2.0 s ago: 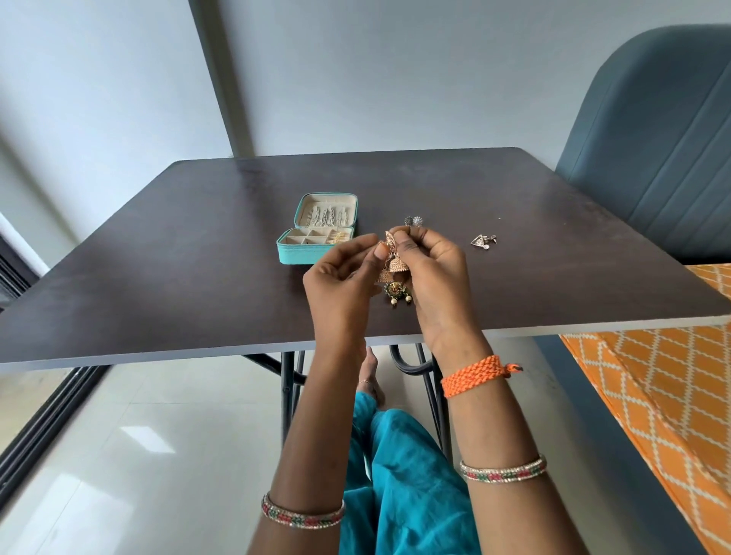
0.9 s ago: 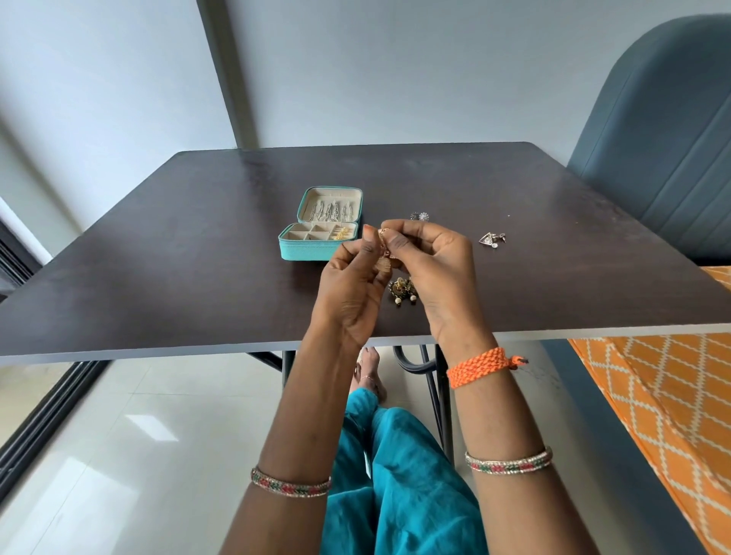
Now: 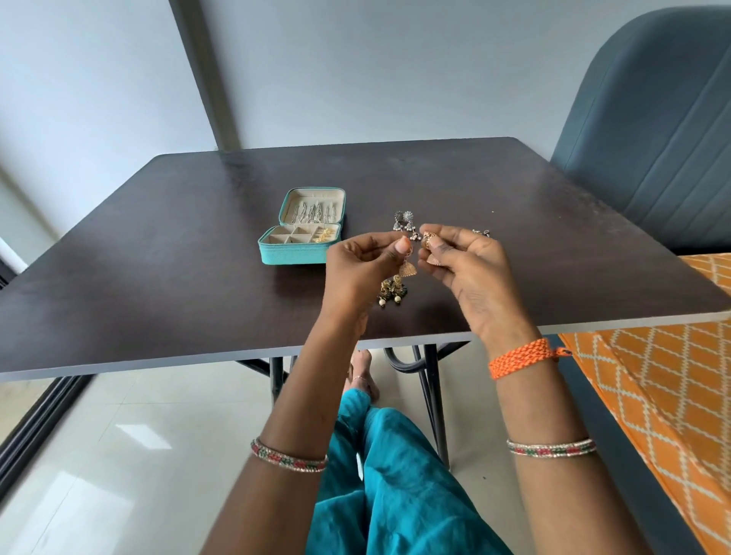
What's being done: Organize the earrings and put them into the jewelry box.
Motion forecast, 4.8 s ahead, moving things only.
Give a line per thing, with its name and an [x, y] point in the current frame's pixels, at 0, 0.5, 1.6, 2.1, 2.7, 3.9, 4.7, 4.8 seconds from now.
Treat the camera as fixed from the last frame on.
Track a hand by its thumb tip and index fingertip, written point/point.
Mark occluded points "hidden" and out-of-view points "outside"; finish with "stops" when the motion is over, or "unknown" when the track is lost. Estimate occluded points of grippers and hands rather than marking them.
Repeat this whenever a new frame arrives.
rose-gold bell earring: [407, 264] [446, 278] [437, 275] stops
rose-gold bell earring: [429, 249] [463, 271] [450, 273] stops
small triangular drop earring: [471, 237] [471, 237] [471, 237] [471, 237] [477, 236] [444, 225] [436, 231] [443, 226]
small triangular drop earring: [483, 235] [483, 235] [483, 235] [483, 235] [486, 231] [459, 225] [454, 227] [462, 224]
left hand: [408, 245]/[409, 243] [442, 258]/[434, 262] [428, 248]/[429, 250] [461, 224]/[458, 223] [477, 245]/[468, 237] [442, 218]/[447, 212] [438, 219]/[442, 220] [448, 218]/[448, 219]
right hand: [431, 242]/[424, 230] [464, 259]/[456, 252] [454, 261]/[451, 251] [503, 228]/[496, 228] [487, 231]/[482, 231] [459, 230]/[458, 220] [448, 219]/[450, 212] [456, 218]/[458, 211]

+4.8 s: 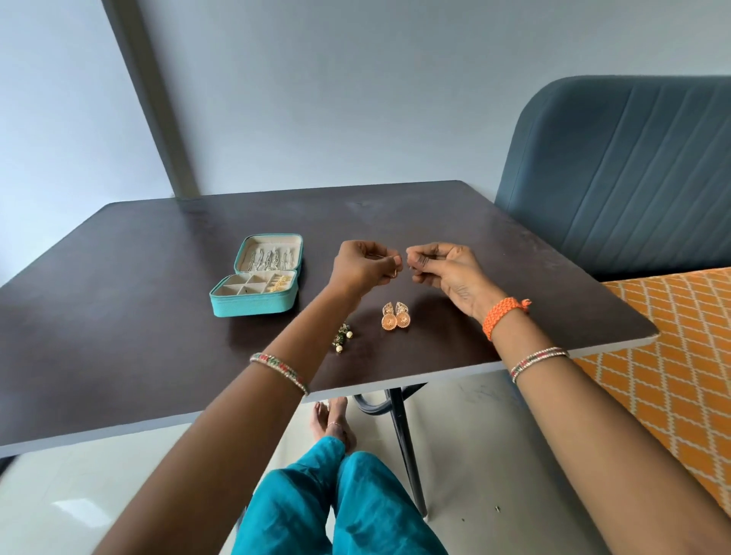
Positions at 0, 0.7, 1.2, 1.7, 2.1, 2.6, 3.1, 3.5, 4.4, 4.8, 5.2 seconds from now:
gold and green beaded earring: [338, 341] [338, 341] [338, 341] [338, 341] [338, 341] [335, 338] [299, 305] [296, 314] stops
gold and green beaded earring: [345, 333] [345, 333] [345, 333] [345, 333] [345, 333] [342, 329] [310, 302] [313, 313] [315, 313] stops
left hand: [400, 262]/[400, 263] [404, 274]/[402, 273] [404, 271]/[401, 275] [368, 273]/[380, 272] [317, 289]/[327, 296] [338, 328]/[325, 338] [296, 293]/[298, 298] [292, 304]/[297, 292] [298, 312]/[302, 300] [296, 310]/[302, 298] [283, 302]/[301, 299]
right hand: [408, 262]/[409, 255] [404, 273]/[405, 269] [411, 272]/[408, 269] [428, 258]/[422, 261] [429, 281]/[424, 273] [339, 315]/[334, 316] [317, 293]/[317, 289] [318, 300]/[305, 292] [319, 302]/[310, 294] [324, 303]/[312, 292] [329, 293]/[316, 290]

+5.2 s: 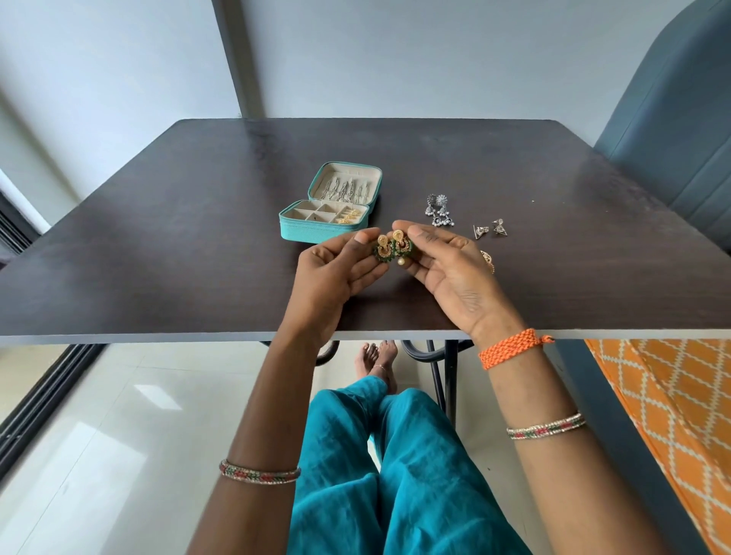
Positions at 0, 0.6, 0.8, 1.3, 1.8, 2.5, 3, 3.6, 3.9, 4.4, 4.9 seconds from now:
gold and green beaded earring: [384, 247] [389, 249] [390, 250] [398, 248] [387, 246] [387, 239] [388, 235] [390, 234] [389, 221] [320, 163] [315, 205]
gold and green beaded earring: [400, 244] [402, 245] [403, 246] [408, 243] [409, 232] [404, 225] [402, 229] [403, 230] [401, 218] [372, 173] [330, 210]
left hand: [362, 234]/[381, 233] [382, 246]/[383, 228] [377, 250]/[385, 233] [393, 246]/[390, 236] [395, 248]/[383, 228] [384, 237]/[383, 213] [379, 235]/[379, 220] [386, 231]/[378, 208] [383, 224]/[380, 202] [312, 164]/[312, 148] [308, 206]/[310, 198]
right hand: [411, 230]/[397, 226] [423, 226]/[395, 225] [439, 223]/[395, 231] [396, 257]/[400, 230] [399, 244]/[407, 224] [403, 227]/[409, 209] [410, 231]/[399, 210] [403, 228]/[402, 209] [402, 218]/[400, 199] [369, 173]/[369, 159] [330, 207]/[326, 201]

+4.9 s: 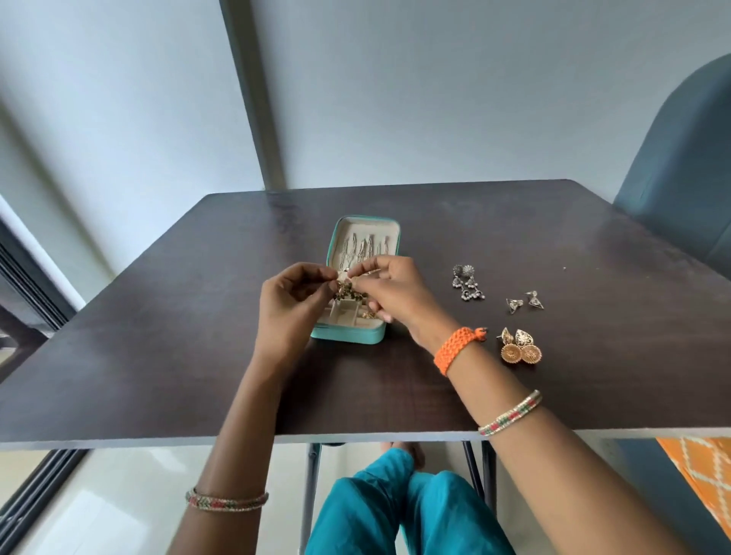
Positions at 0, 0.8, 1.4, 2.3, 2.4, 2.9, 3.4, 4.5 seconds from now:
gold and green beaded earring: [342, 289] [321, 312] [324, 313] [327, 315] stops
gold and green beaded earring: [355, 291] [362, 296] [362, 296] [361, 298] [361, 297] [338, 286] [328, 311] [327, 316]
left hand: [333, 287]/[335, 280] [320, 305]/[313, 270] [320, 303]/[336, 267] [327, 304]/[320, 296] [323, 298]/[317, 292] [308, 297]/[312, 310] stops
right hand: [355, 287]/[351, 281] [360, 291]/[355, 287] [362, 289]/[354, 284] [361, 291]/[355, 286] [360, 292]/[354, 286] [336, 289]/[335, 276] [327, 312]/[325, 300] [322, 307]/[321, 303]

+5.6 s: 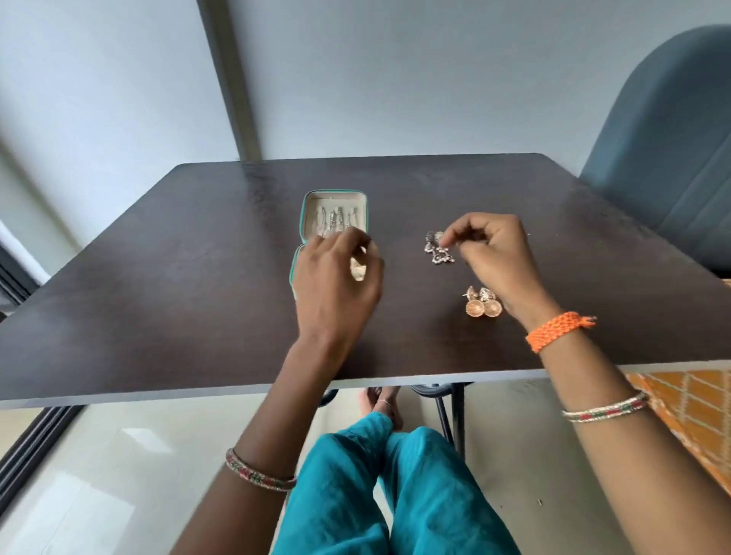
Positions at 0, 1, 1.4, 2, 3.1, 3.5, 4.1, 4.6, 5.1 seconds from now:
small triangular drop earring: hidden [494, 263] [493, 258] hidden [456, 233] [451, 228] [454, 223] [471, 229] [415, 233]
small triangular drop earring: hidden [498, 262] [507, 257] hidden [485, 235] [476, 224] [473, 226] [482, 233] [398, 231]
left hand: [370, 244]/[367, 252] [495, 259]/[484, 258] [475, 248]/[481, 252] [467, 236]/[468, 234] [446, 225]/[461, 221] [436, 220]/[458, 215] [447, 217]/[463, 212] [468, 229]/[472, 224] [446, 230]/[454, 224]
right hand: [465, 250]/[441, 244] [496, 250]/[497, 253] [499, 243]/[503, 252] [482, 243]/[490, 248] [495, 218]/[476, 222] [546, 189]/[471, 211] [518, 205]/[471, 213] [488, 231]/[481, 219] [445, 229]/[445, 218]

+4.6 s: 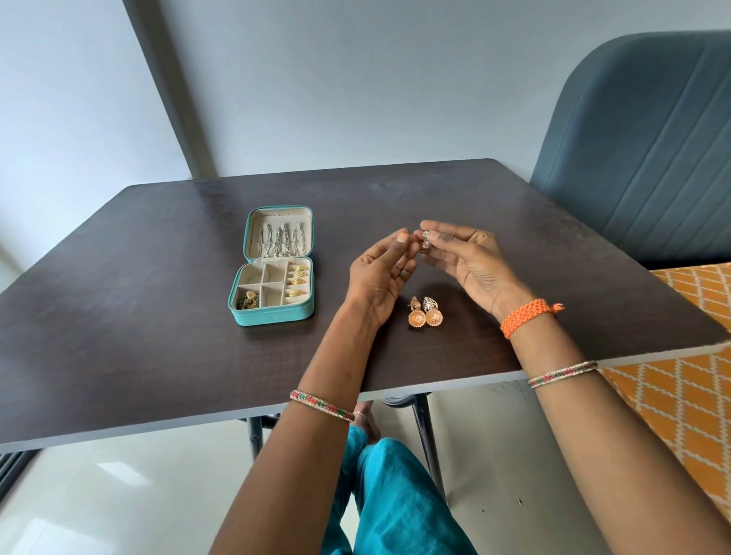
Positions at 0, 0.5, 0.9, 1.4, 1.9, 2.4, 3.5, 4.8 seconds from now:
small triangular drop earring: [410, 239] [355, 245] [310, 251] [253, 257] [264, 264] [276, 272] stops
small triangular drop earring: [425, 241] [339, 243] [257, 245] [251, 249] [271, 249] [273, 248] [265, 271] [281, 272]
left hand: [408, 239]/[411, 233] [378, 243]/[385, 236] [256, 256]/[254, 248] [255, 260]/[260, 257] [284, 257]/[279, 256] [276, 252]/[277, 258] [255, 264]/[254, 256] [403, 282]/[401, 302]
right hand: [428, 240]/[421, 228] [382, 241]/[380, 230] [272, 246]/[267, 237] [260, 249]/[261, 240] [276, 247]/[277, 241] [282, 248]/[279, 243] [271, 270]/[265, 265] [435, 284]/[434, 293]

